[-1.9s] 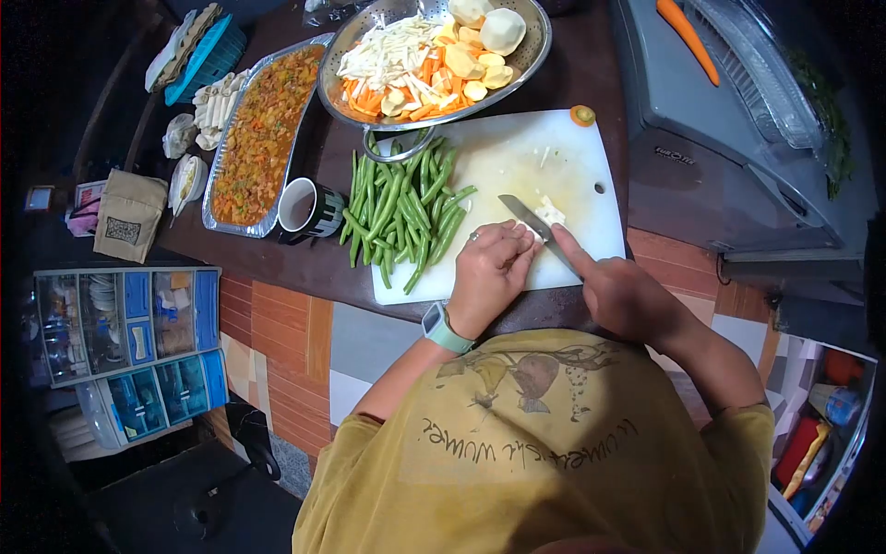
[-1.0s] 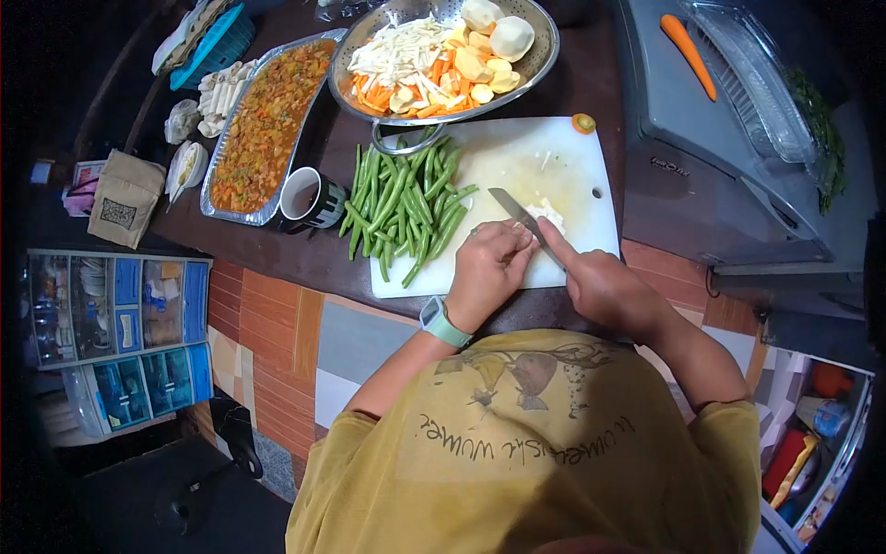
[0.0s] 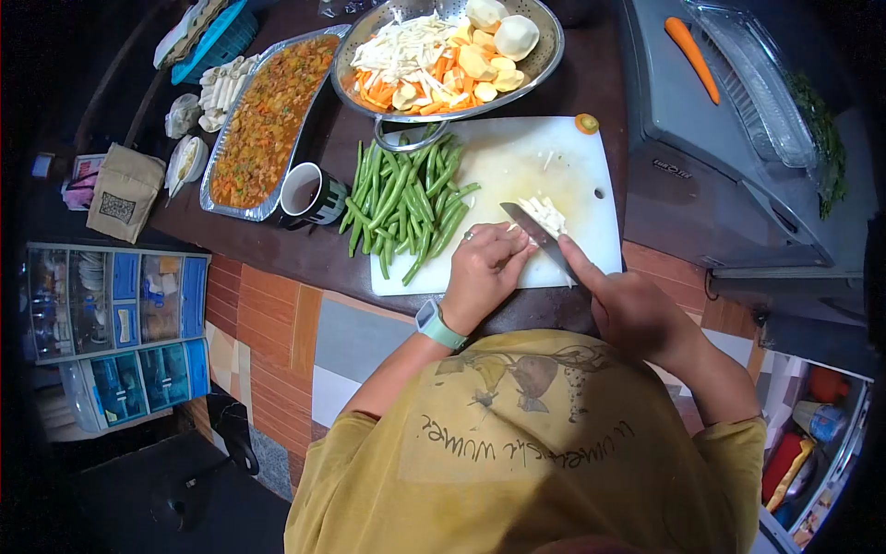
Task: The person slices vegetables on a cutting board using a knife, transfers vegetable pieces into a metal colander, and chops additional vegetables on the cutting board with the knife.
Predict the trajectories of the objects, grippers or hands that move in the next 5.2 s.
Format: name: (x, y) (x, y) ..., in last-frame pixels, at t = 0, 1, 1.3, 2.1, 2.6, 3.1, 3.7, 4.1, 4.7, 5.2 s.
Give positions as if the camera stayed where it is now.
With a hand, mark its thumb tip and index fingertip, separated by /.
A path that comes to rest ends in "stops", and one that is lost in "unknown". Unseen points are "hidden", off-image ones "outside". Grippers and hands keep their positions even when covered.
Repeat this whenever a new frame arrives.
kitchen knife: (543, 235) (540, 240) (539, 238) (526, 235) (535, 242) (520, 232) (518, 236) (527, 242) (518, 233) (516, 238)
right hand: (607, 296)/(569, 238) (605, 313)/(562, 250) (604, 305)/(564, 243) (587, 298)/(550, 244) (601, 302)/(561, 245) (574, 288)/(535, 232) (581, 297)/(541, 241) (599, 302)/(553, 248) (575, 282)/(536, 229) (577, 295)/(536, 240)

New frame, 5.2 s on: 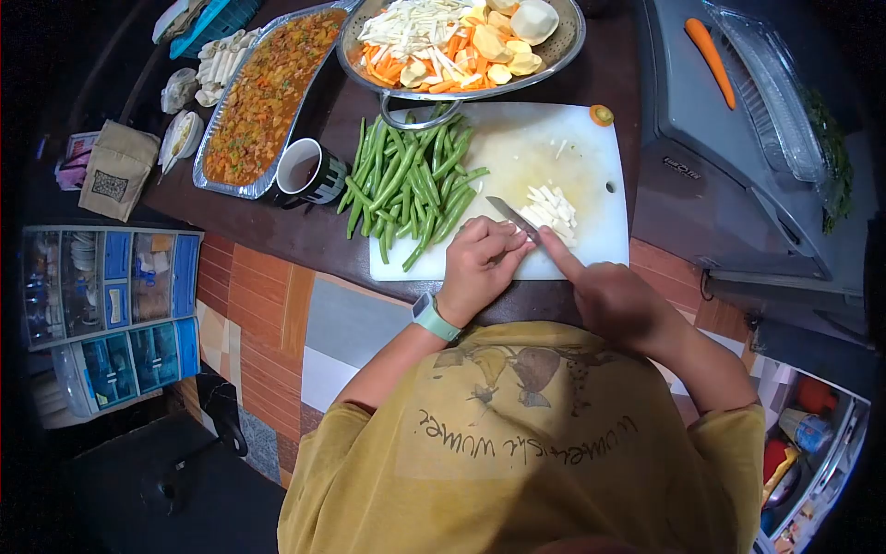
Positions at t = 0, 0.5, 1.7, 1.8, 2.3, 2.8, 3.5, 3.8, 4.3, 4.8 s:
right hand: (585, 291)/(547, 232) (605, 295)/(566, 237) (571, 275)/(541, 212) (570, 275)/(539, 214) (598, 284)/(564, 223) (570, 268)/(539, 214) (583, 278)/(546, 221) (565, 267)/(533, 216) (584, 272)/(551, 219) (572, 264)/(541, 212)

